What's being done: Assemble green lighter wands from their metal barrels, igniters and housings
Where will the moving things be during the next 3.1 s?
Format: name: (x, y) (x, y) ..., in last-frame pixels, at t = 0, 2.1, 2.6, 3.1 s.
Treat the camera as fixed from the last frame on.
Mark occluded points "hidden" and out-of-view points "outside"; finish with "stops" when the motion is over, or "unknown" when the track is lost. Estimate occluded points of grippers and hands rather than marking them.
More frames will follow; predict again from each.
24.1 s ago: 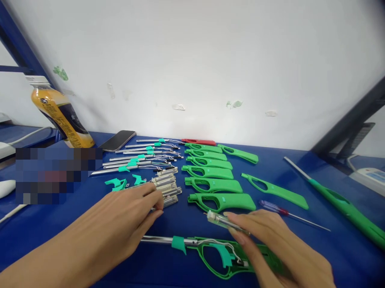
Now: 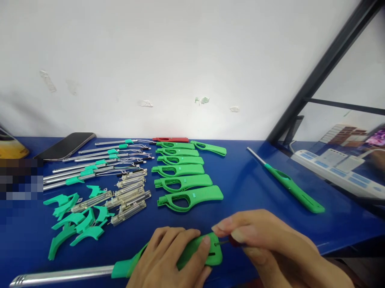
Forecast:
green lighter housing: (210, 148) (210, 158) (219, 198) (188, 230)

